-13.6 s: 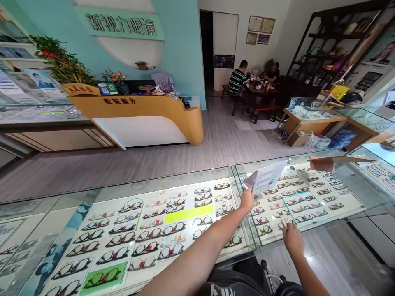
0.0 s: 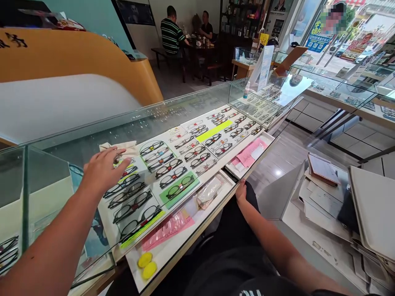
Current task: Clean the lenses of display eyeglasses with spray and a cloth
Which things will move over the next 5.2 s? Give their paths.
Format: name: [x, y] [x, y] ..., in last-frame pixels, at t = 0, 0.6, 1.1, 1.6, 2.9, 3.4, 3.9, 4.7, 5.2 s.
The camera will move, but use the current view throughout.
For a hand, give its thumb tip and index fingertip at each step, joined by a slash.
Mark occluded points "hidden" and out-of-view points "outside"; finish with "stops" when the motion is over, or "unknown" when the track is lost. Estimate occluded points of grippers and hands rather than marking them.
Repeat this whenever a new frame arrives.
beige cleaning cloth: [122, 150] [120, 151] [119, 150] [119, 152] [119, 151] [119, 153] [113, 156] [80, 166] [85, 166]
black eyeglasses with red tag: [223, 148] [223, 148] [223, 148] [223, 148] [221, 148] [226, 152] [239, 177] [206, 145] [206, 144]
left hand: [129, 157]/[123, 151] [127, 157]/[124, 151] [126, 157]/[123, 151] [125, 157]/[123, 152] [125, 160]/[122, 153] [124, 161]/[123, 154] [117, 161]/[116, 158] [90, 169]/[81, 168] [91, 169]/[82, 167]

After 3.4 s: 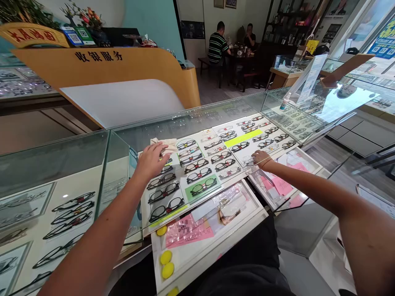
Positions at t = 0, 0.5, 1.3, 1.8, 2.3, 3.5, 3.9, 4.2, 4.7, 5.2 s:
beige cleaning cloth: [165, 146] [161, 147] [140, 151] stops
black eyeglasses with red tag: [252, 161] [266, 193] [236, 151] stops
black-framed eyeglasses: [240, 146] [240, 146] hidden hidden hidden [246, 155] [243, 152] [237, 146] [225, 136] [227, 135]
left hand: [168, 153]/[168, 146] [163, 152]/[162, 149] [145, 155]/[139, 152] stops
right hand: [256, 162]/[253, 162] [269, 189]/[270, 194] [241, 151]/[237, 151] [240, 151]/[237, 147] [242, 172]/[246, 177] [247, 154]/[244, 154] unknown

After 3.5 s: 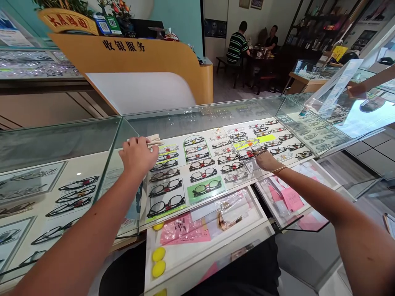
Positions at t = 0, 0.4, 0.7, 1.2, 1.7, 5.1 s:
black-framed eyeglasses: [256, 161] [255, 158] [253, 153] [237, 138] stops

